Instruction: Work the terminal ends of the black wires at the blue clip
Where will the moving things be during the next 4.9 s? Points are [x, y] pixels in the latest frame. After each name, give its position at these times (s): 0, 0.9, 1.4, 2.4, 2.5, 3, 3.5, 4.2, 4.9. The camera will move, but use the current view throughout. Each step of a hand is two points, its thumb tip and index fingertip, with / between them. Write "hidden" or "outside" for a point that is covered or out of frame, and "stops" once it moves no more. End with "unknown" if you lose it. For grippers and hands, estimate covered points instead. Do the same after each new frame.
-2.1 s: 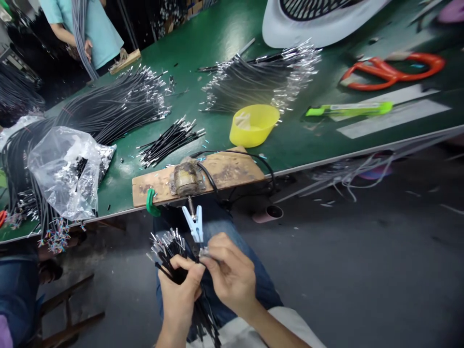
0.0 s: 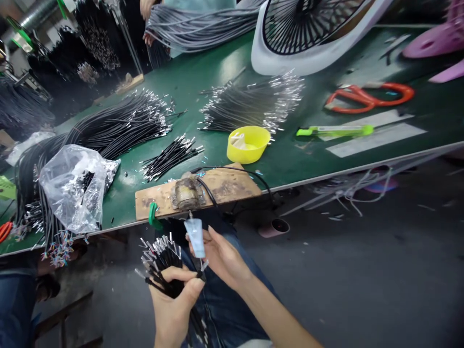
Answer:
bundle of short black wires with silver tips: [173, 282] [185, 299] [184, 301] [187, 296] [188, 296] [184, 296] [183, 289] [169, 279] [178, 289]
left hand: [198, 275]/[197, 281] [196, 278]/[207, 295] [193, 274]/[195, 284] [193, 272]/[202, 295] [192, 271]/[201, 295] [197, 274]/[204, 288] [190, 270]/[197, 284] [198, 272]/[194, 271] [192, 276]/[199, 287]
right hand: [206, 227]/[194, 243] [194, 261]/[196, 278] [202, 263]/[203, 282] [208, 263]/[198, 267] [208, 267]/[197, 264] [211, 269]/[204, 276] [202, 264]/[198, 262] [196, 219]/[186, 235] [209, 247]/[200, 257]

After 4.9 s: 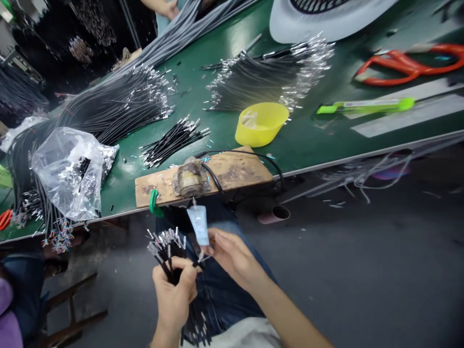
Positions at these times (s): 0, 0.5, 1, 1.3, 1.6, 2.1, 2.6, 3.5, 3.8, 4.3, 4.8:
bundle of short black wires with silver tips: [178, 276] [183, 280] [182, 278] [185, 281] [186, 283] [173, 278] [178, 267] [187, 283] stops
left hand: [193, 264]/[200, 274] [200, 262]/[200, 268] [186, 256]/[193, 275] [201, 265]/[201, 280] [200, 263]/[208, 276] [202, 269]/[200, 271] [201, 258]/[202, 262] [206, 269]/[213, 275] [194, 261]/[197, 274] [194, 260]/[199, 279] [195, 261]/[200, 275]
right hand: [211, 235]/[201, 244] [191, 248]/[193, 264] [202, 247]/[194, 254] [202, 250]/[207, 264] [208, 255]/[203, 265] [200, 207]/[204, 226] [207, 203]/[191, 219] [187, 257]/[185, 264] [200, 248]/[199, 265] [200, 254]/[201, 260] [207, 257]/[204, 265]

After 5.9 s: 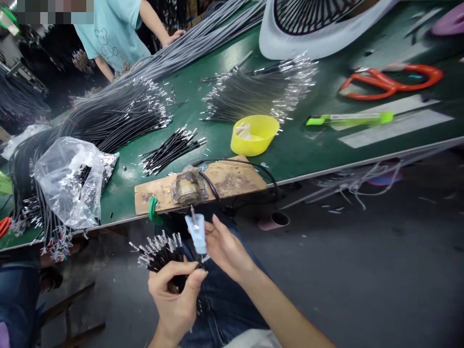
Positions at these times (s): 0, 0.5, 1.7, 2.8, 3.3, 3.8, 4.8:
bundle of short black wires with silver tips: [174, 276] [173, 282] [165, 278] [179, 298] [181, 296] [176, 282] [172, 294]
left hand: [201, 270]/[202, 271] [175, 257]/[181, 259] [153, 247]/[159, 251] [192, 276]/[199, 298] [200, 276]/[197, 297] [201, 275]/[201, 277] [191, 278]/[196, 277]
right hand: [210, 215]/[193, 232] [193, 332]/[195, 326] [200, 292]/[220, 313] [195, 260]/[192, 278] [197, 264]/[198, 279] [195, 266]/[202, 271] [199, 261]/[196, 276]

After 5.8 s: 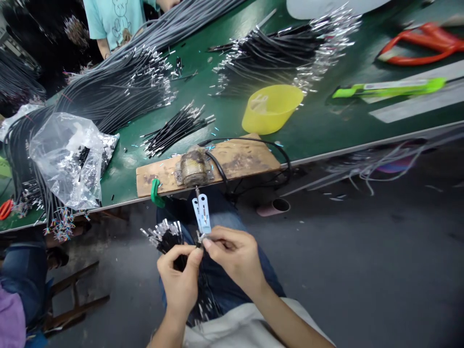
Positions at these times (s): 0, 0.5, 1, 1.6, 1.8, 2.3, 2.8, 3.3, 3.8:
bundle of short black wires with silver tips: [181, 265] [186, 266] [168, 257] [178, 254] [177, 260] [161, 267] [152, 274] [38, 318] [79, 301]
left hand: [198, 247]/[202, 257] [195, 247]/[203, 262] [196, 252]/[199, 253] [204, 253]/[207, 256] [207, 262]/[207, 266] [157, 245]/[162, 252] [135, 242]/[144, 243] outside/[17, 299] [65, 275]/[77, 268]
right hand: [200, 239]/[202, 250] [199, 242]/[208, 255] [201, 194]/[193, 216] [217, 204]/[204, 217] [208, 224]/[209, 243] [187, 271]/[193, 291] [177, 286]/[185, 303] [111, 260]/[110, 266] [100, 205]/[86, 202]

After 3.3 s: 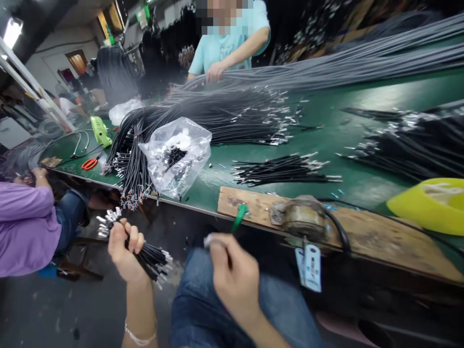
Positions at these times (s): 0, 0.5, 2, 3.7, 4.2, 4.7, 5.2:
bundle of short black wires with silver tips: [135, 246] [140, 255] [181, 277] hidden hidden hidden [238, 306]
left hand: [115, 226]/[123, 224] [137, 228]/[144, 230] [194, 277]/[203, 279] unknown
right hand: [213, 242]/[202, 247] [192, 192]/[180, 184] [191, 294]/[180, 284] unknown

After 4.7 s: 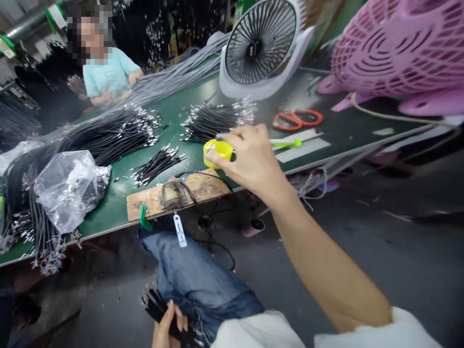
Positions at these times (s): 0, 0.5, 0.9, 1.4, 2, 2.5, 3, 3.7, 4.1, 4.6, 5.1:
bundle of short black wires with silver tips: hidden [165, 304] [175, 297] [180, 287] [175, 283] [173, 283] [174, 284] [164, 275] [168, 268] [172, 283] [175, 285]
right hand: [206, 154]/[213, 144] [197, 161]/[208, 162] [190, 262]/[189, 269] [184, 249]/[187, 264] [182, 255]/[181, 256] [182, 252]/[182, 256] [186, 255]/[184, 263] [175, 217]/[180, 232] [179, 213]/[173, 230] [189, 245]/[198, 260] [186, 251]/[185, 263]

